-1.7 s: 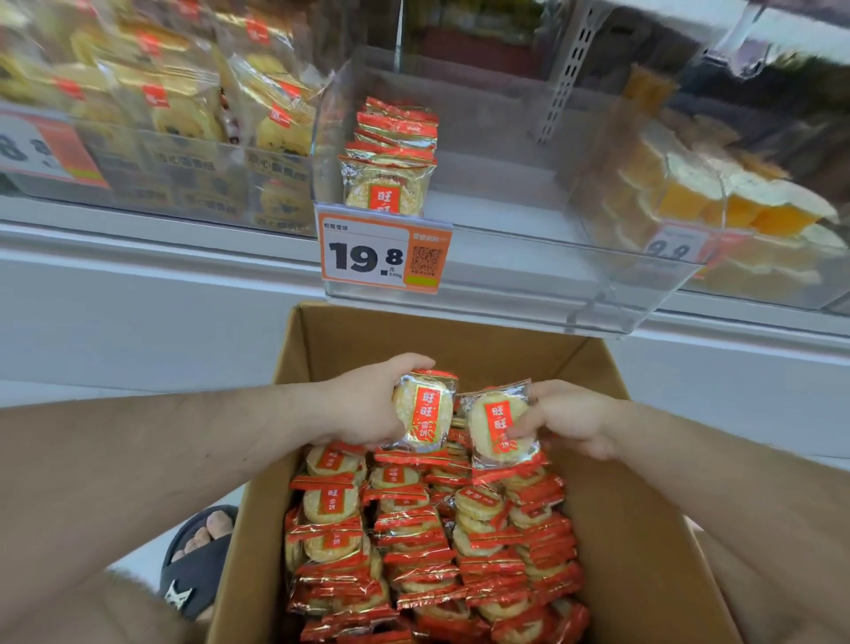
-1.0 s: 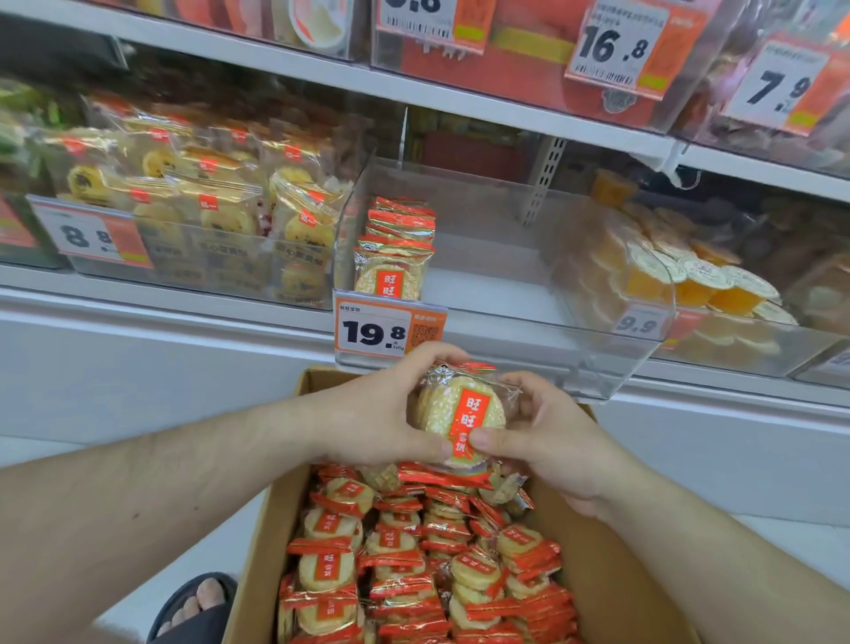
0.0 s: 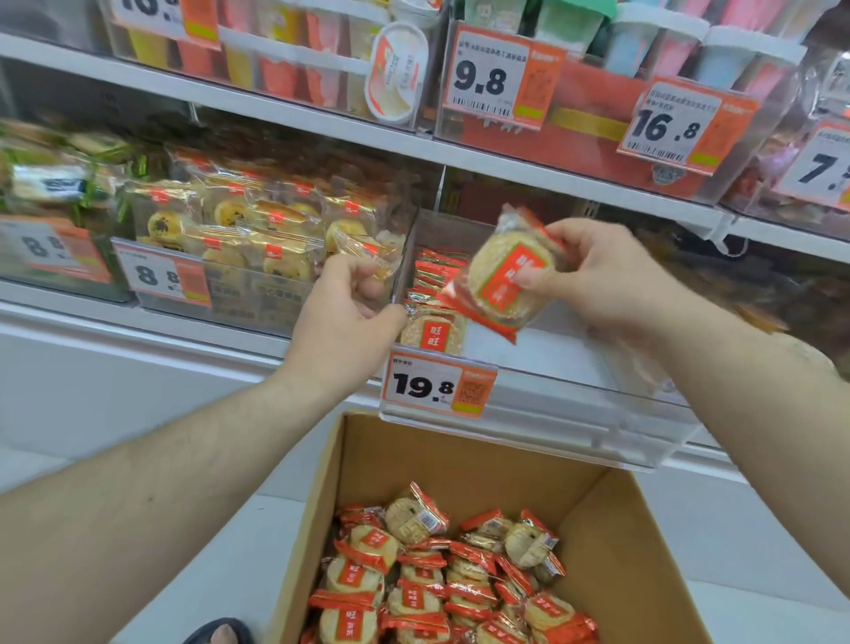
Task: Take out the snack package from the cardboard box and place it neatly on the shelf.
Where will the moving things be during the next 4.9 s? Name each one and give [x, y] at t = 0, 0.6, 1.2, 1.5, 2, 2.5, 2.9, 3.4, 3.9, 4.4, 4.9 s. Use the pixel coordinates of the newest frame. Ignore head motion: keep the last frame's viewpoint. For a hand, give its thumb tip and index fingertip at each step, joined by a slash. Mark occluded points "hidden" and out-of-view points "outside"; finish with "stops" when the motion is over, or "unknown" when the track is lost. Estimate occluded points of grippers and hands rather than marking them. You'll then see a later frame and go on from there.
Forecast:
red-trimmed rice cracker pack: [506, 275] [433, 334] [436, 334] [438, 335] [441, 338] [441, 338] [441, 338] [441, 338] [441, 338] [441, 338] hidden
red-trimmed rice cracker pack: [372, 544] [372, 544] [372, 544] [372, 544] [372, 544] [392, 526] [383, 500] [388, 510] [432, 521] hidden hidden
red-trimmed rice cracker pack: [414, 515] [414, 515] [414, 515] [414, 515] [414, 515] [414, 515] [421, 516] [428, 516] [495, 497] [470, 459] [505, 458]
left hand: [399, 298]/[382, 264] [402, 323]/[408, 295] [405, 310]/[388, 276] [460, 386]/[470, 370] [396, 505]/[408, 498] [404, 490]/[391, 457] [382, 500]/[411, 446] [415, 478]/[416, 457] [451, 435]/[461, 471] [477, 474]/[497, 389] [512, 440]/[551, 331]
right hand: [508, 283]/[517, 256] [431, 350]/[444, 313] [435, 347]/[442, 305] [477, 322]/[491, 328] [402, 556]/[406, 562] [411, 560]/[409, 546] [443, 536]/[450, 501] [442, 539]/[441, 525] [527, 552]/[533, 534] [535, 518]/[522, 446] [514, 462]/[524, 411]

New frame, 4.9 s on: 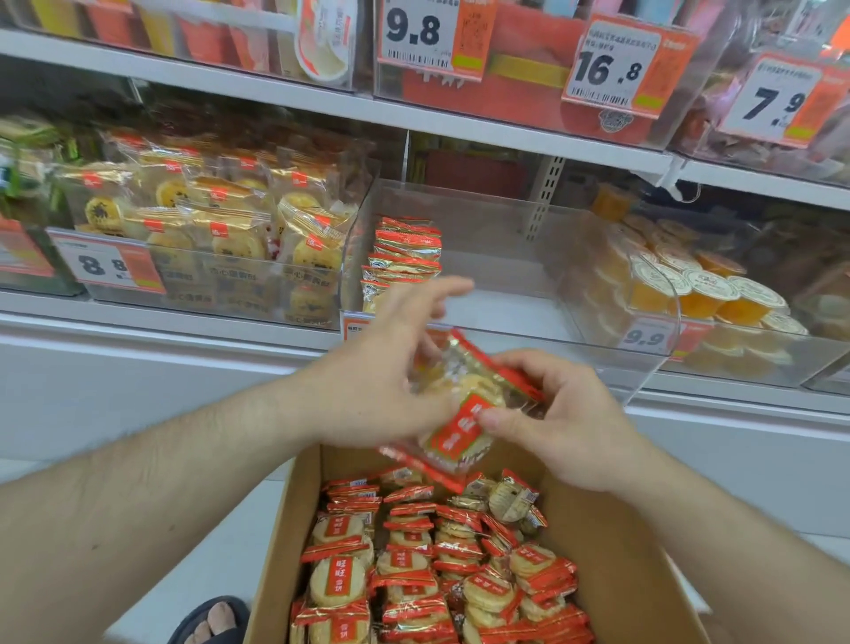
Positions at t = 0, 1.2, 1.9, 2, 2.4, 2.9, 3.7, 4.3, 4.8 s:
red-trimmed rice cracker pack: [461, 416] [393, 303] [385, 308] [383, 307] [380, 305] [386, 306] [397, 307] stops
red-trimmed rice cracker pack: hidden hidden hidden hidden hidden hidden hidden [401, 526] [421, 495]
red-trimmed rice cracker pack: hidden hidden hidden hidden hidden hidden hidden [484, 599] [469, 494]
left hand: [462, 395]/[486, 283] [349, 275]/[343, 252] [343, 262]/[340, 243] [344, 262]/[341, 244] [343, 262]/[340, 244] [397, 318]/[402, 314] [406, 487]/[385, 478] [392, 514]/[417, 481] [422, 500]/[443, 453]
right hand: [466, 417]/[475, 368] [406, 298]/[396, 280] [407, 317]/[409, 314] [399, 313]/[407, 316] [384, 314]/[410, 305] [444, 319]/[462, 330] [444, 529]/[440, 525] [473, 618]/[488, 589] [428, 535]/[483, 440]

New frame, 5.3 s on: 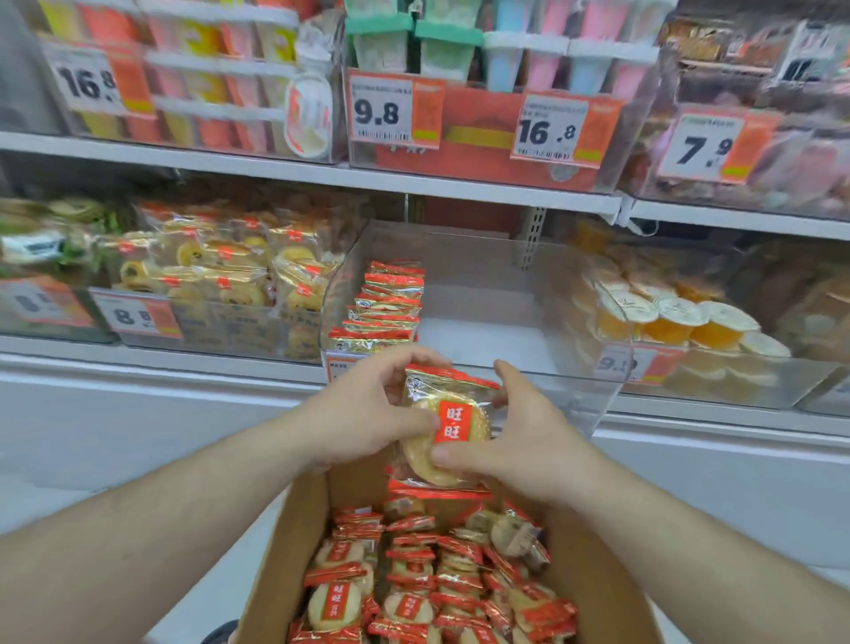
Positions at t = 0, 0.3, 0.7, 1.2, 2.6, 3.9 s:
red-trimmed rice cracker pack: [446, 433] [463, 363] [480, 292] [415, 261] [316, 273] [470, 268]
left hand: [447, 423]/[458, 366] [460, 348]/[452, 272] [361, 265]/[352, 234] [375, 239]/[349, 226] [303, 251]/[305, 256] [341, 278]/[338, 257]
right hand: [421, 460]/[489, 362] [460, 371]/[463, 367] [471, 294]/[483, 298] [400, 271]/[408, 271] [406, 264]/[396, 328] [469, 272]/[478, 268]

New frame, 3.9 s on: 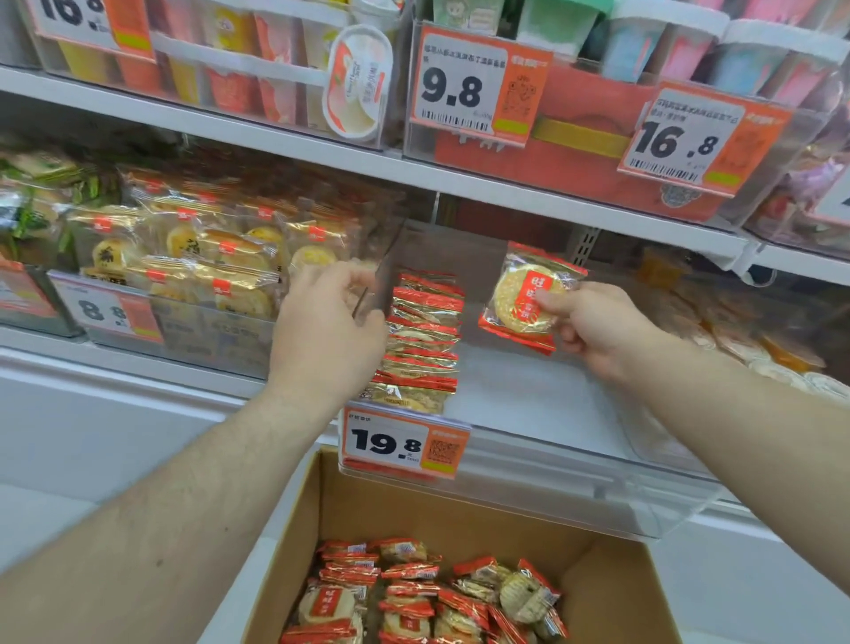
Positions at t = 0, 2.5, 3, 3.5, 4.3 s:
red-trimmed rice cracker pack: [531, 297] [487, 323] stops
red-trimmed rice cracker pack: hidden hidden [420, 585] [432, 602] [469, 550]
red-trimmed rice cracker pack: hidden hidden hidden outside [525, 582]
right hand: [532, 302]/[547, 300] outside [480, 583]/[483, 595] outside [543, 592]/[559, 581]

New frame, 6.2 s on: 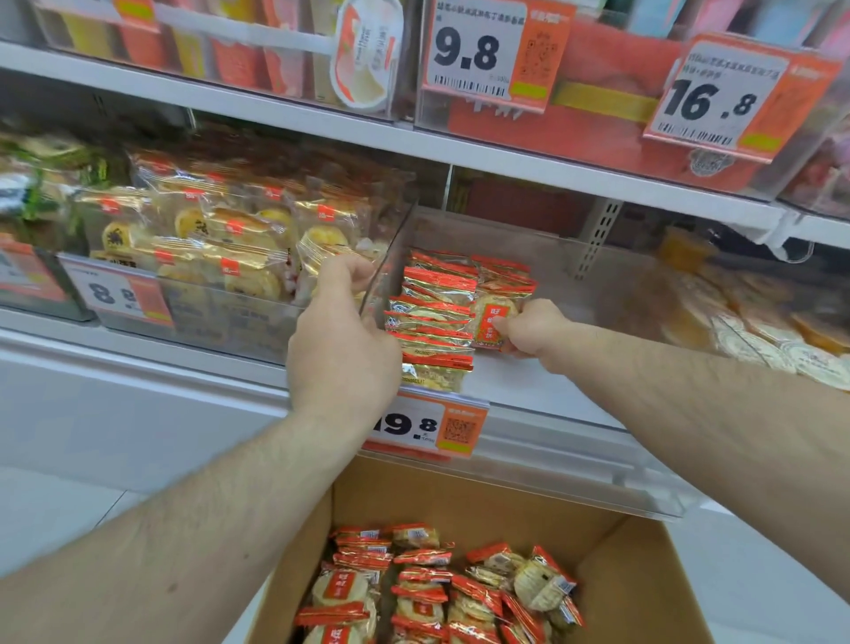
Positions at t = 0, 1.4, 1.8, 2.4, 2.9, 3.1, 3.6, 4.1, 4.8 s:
red-trimmed rice cracker pack: hidden hidden hidden [450, 591] [460, 586] [484, 591] hidden hidden hidden
red-trimmed rice cracker pack: hidden hidden hidden hidden [531, 626] [548, 617] [560, 575] [594, 491] [504, 328]
right hand: [491, 317]/[504, 324] outside outside outside [496, 637]/[534, 618] [501, 629]/[547, 579] [498, 624]/[566, 530] [586, 513]/[581, 468] [507, 329]/[518, 319]

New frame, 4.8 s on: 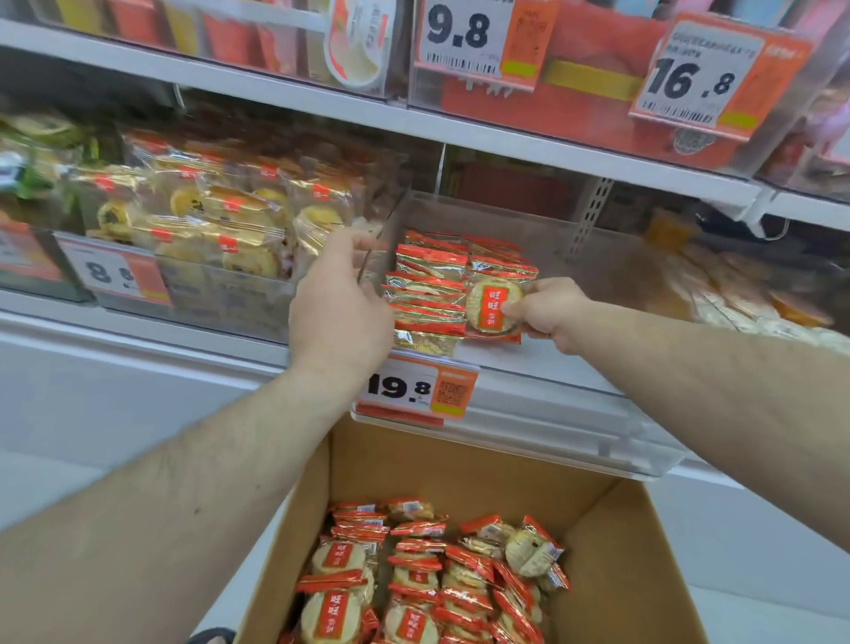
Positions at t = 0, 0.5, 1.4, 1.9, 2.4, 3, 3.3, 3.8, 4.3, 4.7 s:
red-trimmed rice cracker pack: hidden hidden hidden hidden [439, 584] [452, 574] [453, 565] [492, 517] hidden hidden
red-trimmed rice cracker pack: hidden hidden outside outside outside outside outside [556, 559] [561, 519] [570, 507]
left hand: [368, 272]/[378, 239] [364, 276]/[371, 240] [521, 484]/[546, 452] unknown
right hand: [497, 308]/[509, 298] [488, 310]/[489, 307] [571, 340]/[566, 352] outside outside/[510, 618] outside outside/[541, 624] [487, 569]/[551, 485] [523, 511]/[573, 408] [545, 503]/[536, 457]

